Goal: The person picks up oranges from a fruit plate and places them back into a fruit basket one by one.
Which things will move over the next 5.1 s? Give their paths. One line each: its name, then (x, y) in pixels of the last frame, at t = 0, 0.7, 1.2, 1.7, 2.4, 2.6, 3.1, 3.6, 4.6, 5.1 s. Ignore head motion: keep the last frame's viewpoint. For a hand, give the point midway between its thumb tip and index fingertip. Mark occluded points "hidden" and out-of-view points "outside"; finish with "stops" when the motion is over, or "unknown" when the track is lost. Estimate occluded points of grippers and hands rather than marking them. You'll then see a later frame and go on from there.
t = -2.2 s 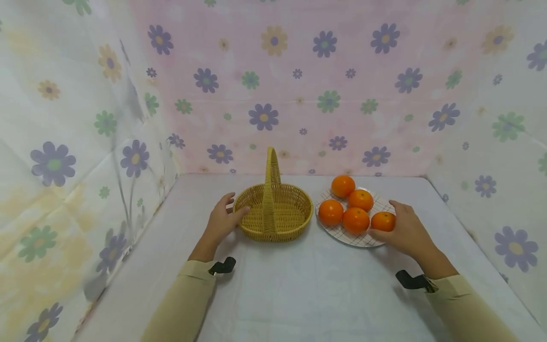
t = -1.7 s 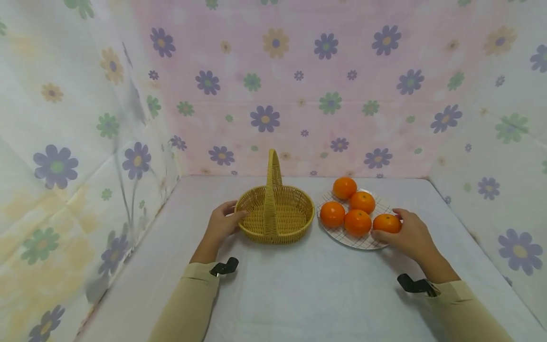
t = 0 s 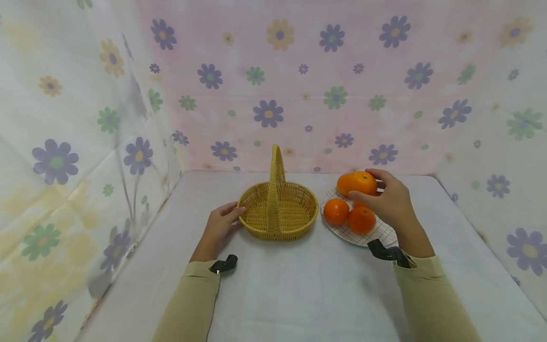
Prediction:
orange: (362, 186) (323, 192) (302, 207) (295, 214) (291, 217) stops
right hand: (353, 180) (314, 188) (295, 204) (288, 213) (284, 217) (284, 218) (284, 218) (283, 219) (292, 212) (322, 210)

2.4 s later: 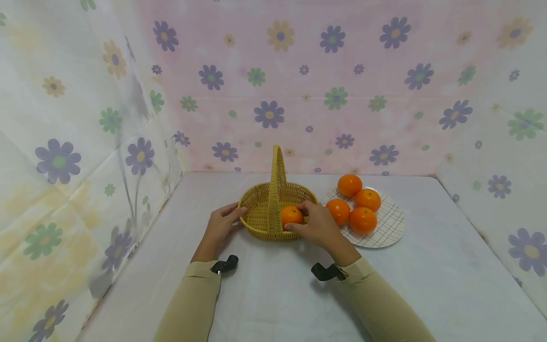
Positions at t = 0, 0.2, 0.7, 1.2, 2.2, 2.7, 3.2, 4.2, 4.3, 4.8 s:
right hand: (285, 217) (285, 218) (285, 219) (284, 219) (293, 212) (323, 211) (348, 215) (360, 223) stops

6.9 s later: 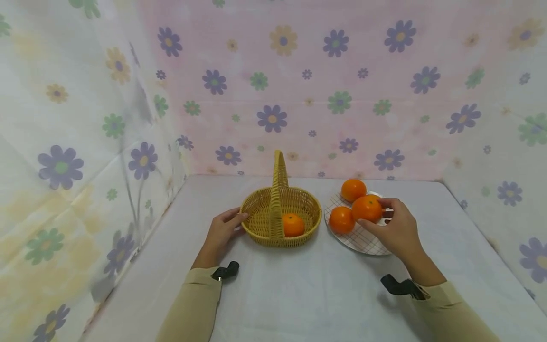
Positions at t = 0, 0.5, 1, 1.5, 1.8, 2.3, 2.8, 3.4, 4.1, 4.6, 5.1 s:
orange: (367, 210) (355, 205) (338, 199) (322, 203) (314, 207) (307, 211) (302, 216) (292, 220) (288, 222) stops
right hand: (363, 210) (352, 203) (334, 199) (317, 203) (311, 207) (303, 210) (298, 215) (288, 218) (285, 221) (285, 221) (294, 214)

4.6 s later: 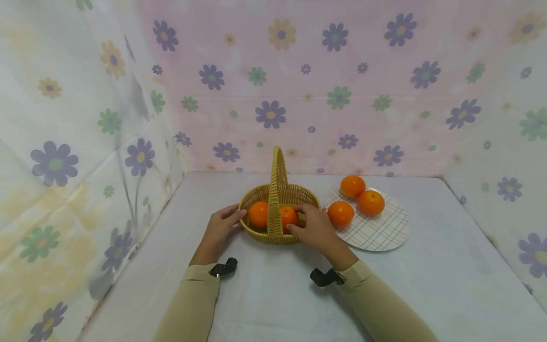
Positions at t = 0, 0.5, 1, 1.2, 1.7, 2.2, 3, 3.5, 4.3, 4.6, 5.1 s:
orange: (340, 214) (340, 214) (340, 214) (340, 214) (340, 214) (340, 214) (350, 221) (348, 216) (341, 205) (336, 204) (329, 203)
right hand: (284, 218) (293, 211) (308, 205) (314, 205) (331, 207) (333, 210) (338, 217) (337, 215) (329, 204) (322, 203) (312, 203)

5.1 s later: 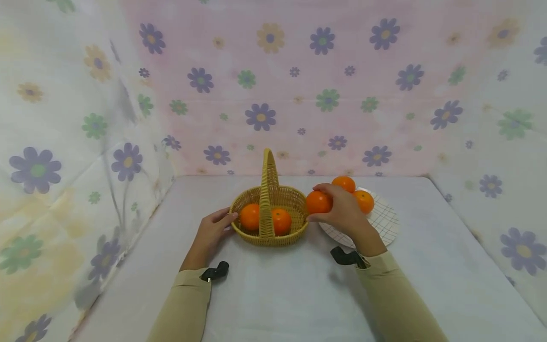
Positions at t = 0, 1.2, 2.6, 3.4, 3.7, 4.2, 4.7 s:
orange: (319, 203) (299, 210) stops
right hand: (304, 204) (293, 209) stops

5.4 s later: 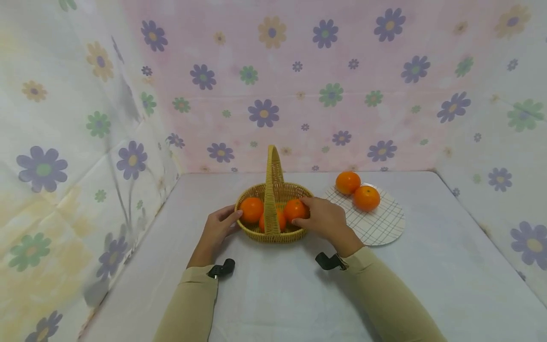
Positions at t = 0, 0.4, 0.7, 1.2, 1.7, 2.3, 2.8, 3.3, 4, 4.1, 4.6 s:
right hand: (291, 211) (290, 210) (291, 210) (290, 208) (303, 196) (330, 186) (349, 180) (355, 185) (360, 192) stops

